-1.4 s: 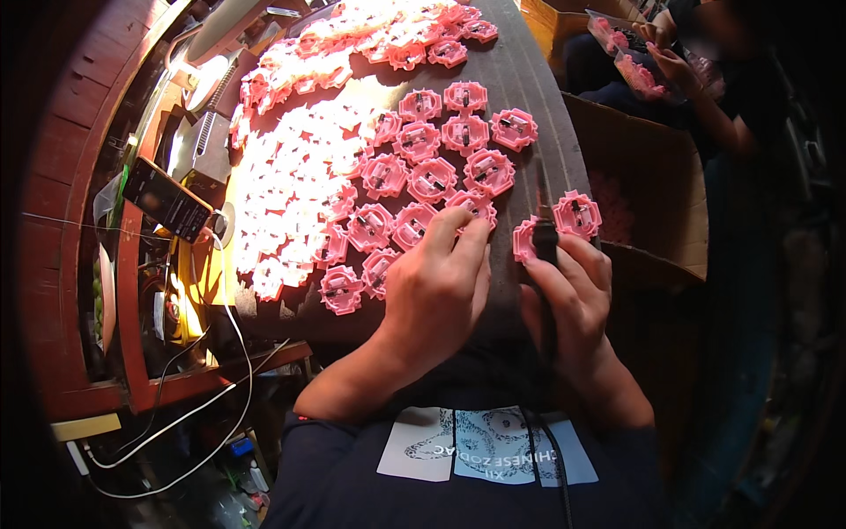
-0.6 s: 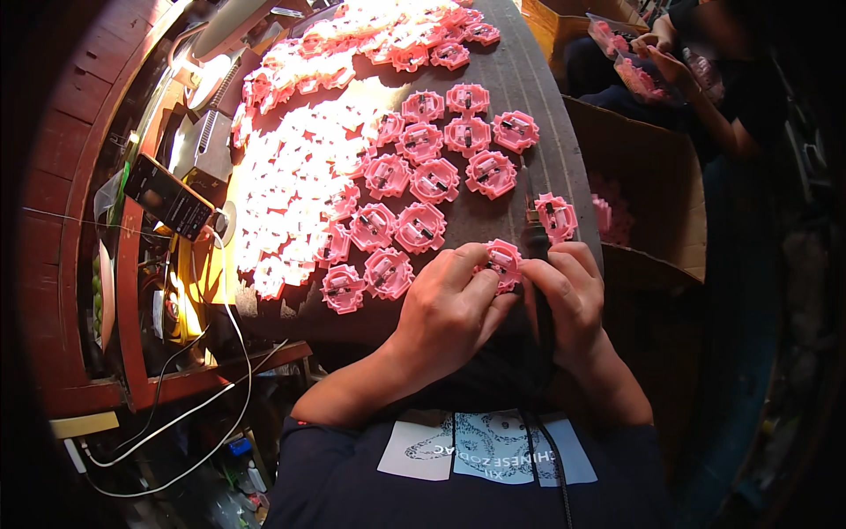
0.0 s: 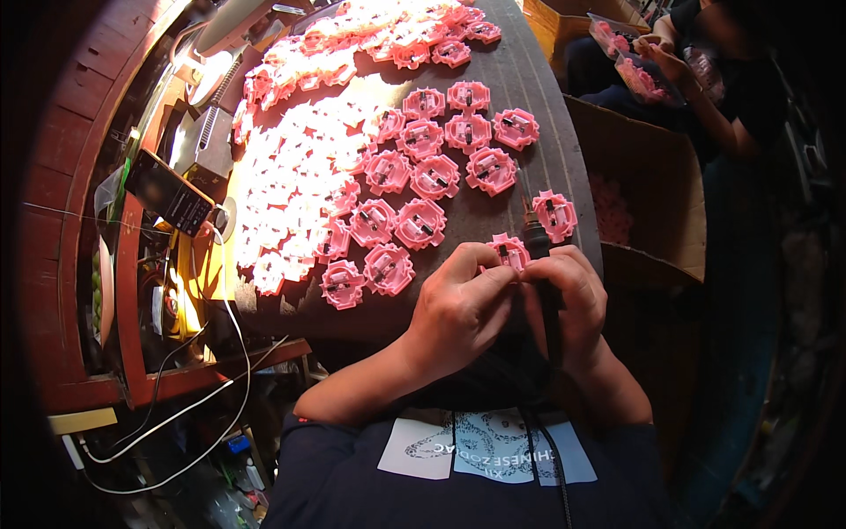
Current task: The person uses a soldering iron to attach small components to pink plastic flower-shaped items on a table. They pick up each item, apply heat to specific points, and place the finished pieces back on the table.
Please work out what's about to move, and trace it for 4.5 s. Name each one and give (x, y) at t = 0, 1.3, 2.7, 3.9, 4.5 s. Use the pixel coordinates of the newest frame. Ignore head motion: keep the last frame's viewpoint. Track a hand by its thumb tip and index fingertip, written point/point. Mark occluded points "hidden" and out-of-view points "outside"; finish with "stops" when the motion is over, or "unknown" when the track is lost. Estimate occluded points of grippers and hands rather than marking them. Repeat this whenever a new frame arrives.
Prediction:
black soldering iron: (537, 243) (561, 335) (573, 189) (658, 206) (556, 238)
pink plastic flower-shaped piece: (509, 255) (507, 261) (508, 259) (525, 215) (535, 192)
pink plastic flower-shaped piece: (490, 171) (490, 171) (490, 171) (577, 250) (508, 263)
left hand: (506, 292)/(518, 268) (505, 288)/(507, 275) (505, 289)/(508, 275) (526, 237)/(528, 226) (508, 303)/(524, 276)
right hand: (522, 286)/(528, 264) (564, 380)/(567, 349) (559, 239)/(554, 209) (611, 263)/(635, 227) (526, 291)/(534, 270)

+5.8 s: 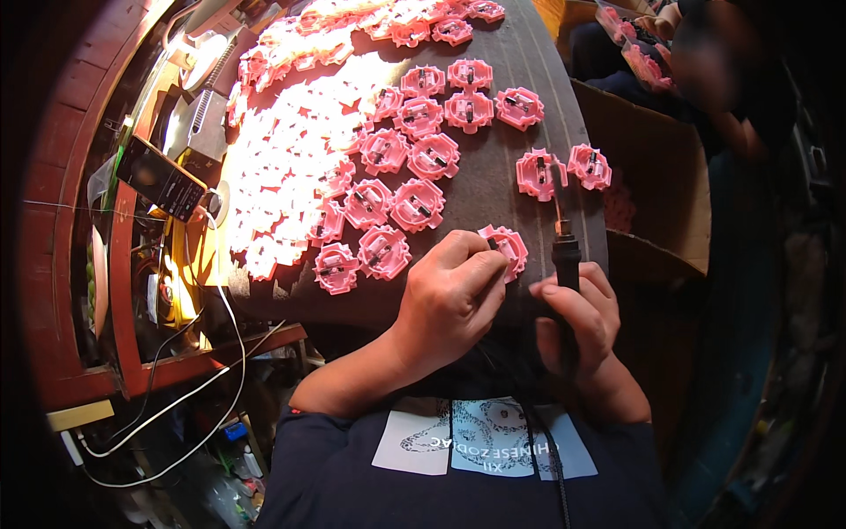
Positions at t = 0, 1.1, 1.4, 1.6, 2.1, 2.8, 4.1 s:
black soldering iron: (566, 257) (561, 324) (562, 323) (562, 323) (608, 154) (548, 104) (562, 220)
pink plastic flower-shaped piece: (502, 251) (501, 252) (502, 251) (502, 251) (500, 251) (502, 251) (576, 128)
pink plastic flower-shaped piece: (520, 107) (520, 107) (520, 107) (520, 107) (520, 107) (520, 107) (527, 240)
left hand: (500, 275)/(507, 260) (496, 272)/(505, 264) (497, 271)/(504, 265) (497, 271)/(505, 264) (497, 271)/(504, 264) (502, 270)/(509, 261) (519, 285)/(535, 264)
right hand: (529, 317)/(544, 285) (563, 359)/(567, 340) (563, 359)/(568, 341) (565, 360)/(568, 340) (587, 199)/(590, 165) (538, 106)/(533, 79) (544, 280)/(544, 252)

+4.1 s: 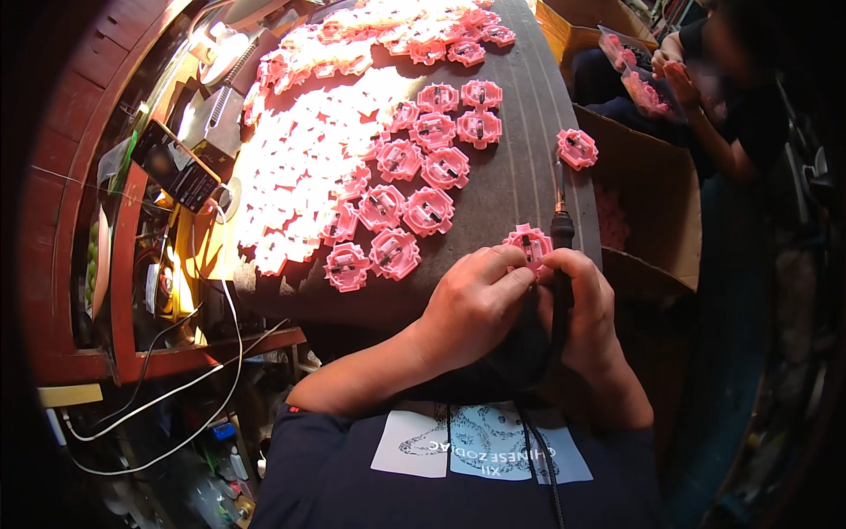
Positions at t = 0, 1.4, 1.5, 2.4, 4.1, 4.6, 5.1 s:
black soldering iron: (562, 231) (567, 251) (565, 249) (580, 312) (581, 229) stops
left hand: (519, 291)/(536, 271) (521, 276)/(531, 258) (520, 277)/(531, 259) (520, 270)/(521, 264) stops
right hand: (543, 287)/(545, 259) (535, 292)/(545, 279) (534, 293)/(542, 278) (563, 354)/(583, 324) (541, 280)/(558, 248) stops

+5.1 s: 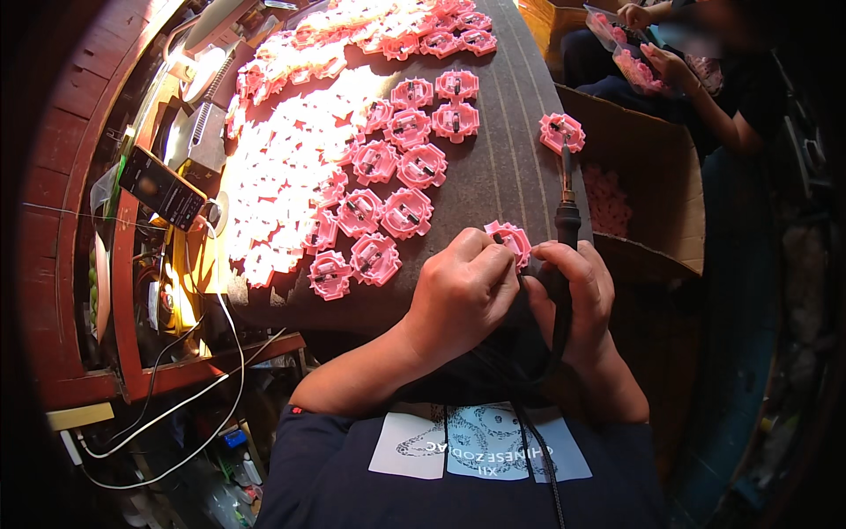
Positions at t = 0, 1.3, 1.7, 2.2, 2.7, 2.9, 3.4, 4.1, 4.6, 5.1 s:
black soldering iron: (567, 221) (570, 198) (561, 220) (545, 236) (541, 225) (545, 221) (535, 250) (562, 285) (551, 321) (547, 321)
pink plastic flower-shaped piece: (506, 245) (527, 188) stops
pink plastic flower-shaped piece: (406, 212) (450, 228) (475, 238) (492, 252) stops
left hand: (511, 266)/(511, 260) (460, 253)/(456, 226) (468, 268)/(485, 230) (483, 283)/(492, 250) (492, 289)/(506, 265) (487, 282)/(502, 263) (490, 272)/(499, 260) (495, 276)/(493, 268) stops
right hand: (528, 279)/(542, 245) (525, 254)/(540, 214) (516, 277)/(535, 241) (504, 287)/(519, 265) (509, 280)/(515, 257) (512, 278)/(520, 255) (501, 295)/(508, 279) (553, 359)/(576, 297) (553, 356)/(559, 334) (552, 353)/(554, 333)

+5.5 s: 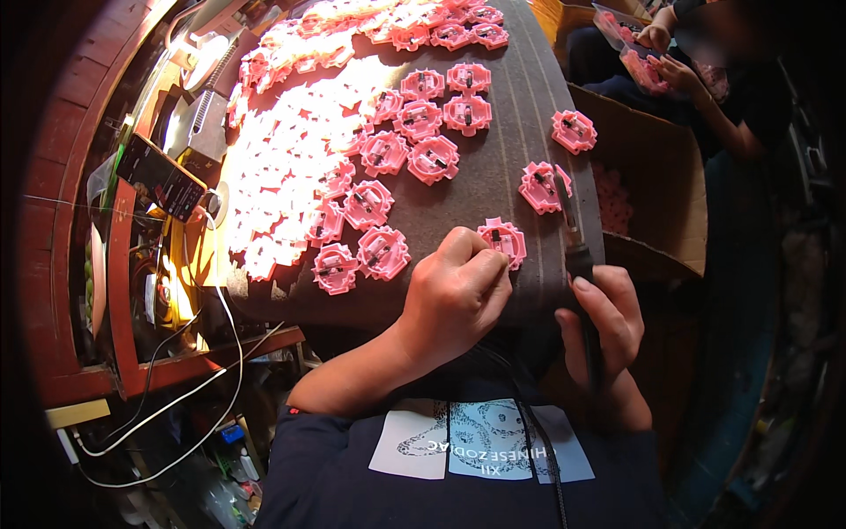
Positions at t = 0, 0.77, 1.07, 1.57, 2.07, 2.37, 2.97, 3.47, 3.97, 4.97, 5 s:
black soldering iron: (579, 262) (541, 200) (538, 198) (534, 199) (549, 199) (581, 197) (527, 221) (513, 219) (532, 244) (518, 302) (516, 295)
pink plastic flower-shaped piece: (501, 243) (501, 244) (501, 244) (501, 242) (501, 240) (523, 202) stops
pink plastic flower-shaped piece: (382, 251) (382, 251) (382, 251) (382, 251) (382, 251) (400, 247) (460, 258) (458, 248) (458, 256) stops
left hand: (504, 270)/(504, 264) (506, 275)/(504, 265) (503, 270)/(508, 259) (504, 268)/(507, 256) (431, 291)/(433, 269) (411, 285)/(409, 254) (455, 294)/(461, 264) (463, 288)/(475, 263) (467, 287)/(467, 271) (458, 283)/(462, 273) (458, 283)/(462, 273)
right hand: (554, 305)/(575, 278) (510, 275)/(519, 228) (508, 274)/(518, 227) (501, 273)/(515, 228) (511, 259)/(523, 219) (534, 239)/(549, 204) (493, 266)/(496, 250) (483, 275)/(485, 255) (484, 285)/(492, 275) (488, 352)/(516, 307) (486, 346)/(510, 307)

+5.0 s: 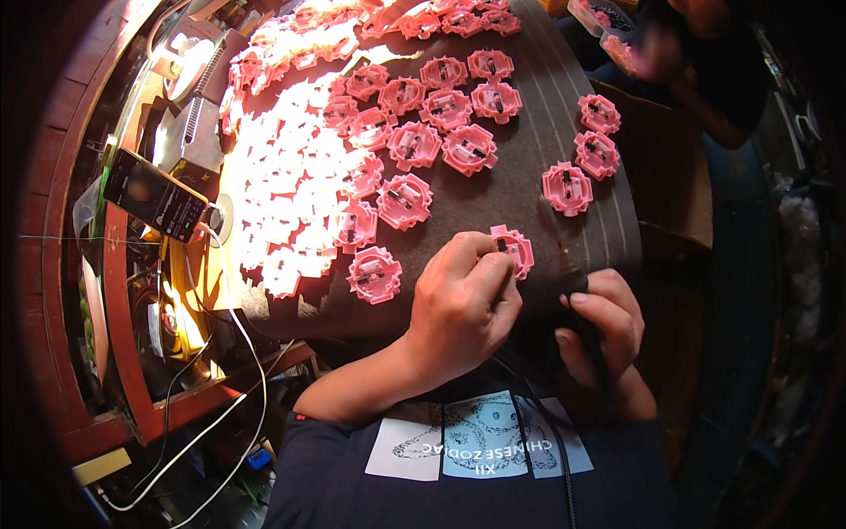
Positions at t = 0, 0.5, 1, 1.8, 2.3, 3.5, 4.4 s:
black soldering iron: (574, 282) (530, 253) (578, 305) (570, 330) (579, 327) (557, 226) (526, 212)
right hand: (546, 336)/(572, 294) (514, 299)/(523, 269) (569, 347)/(589, 315) (568, 365)/(579, 346) (574, 364)/(589, 342) (522, 291)/(532, 250) (512, 285)/(510, 243)

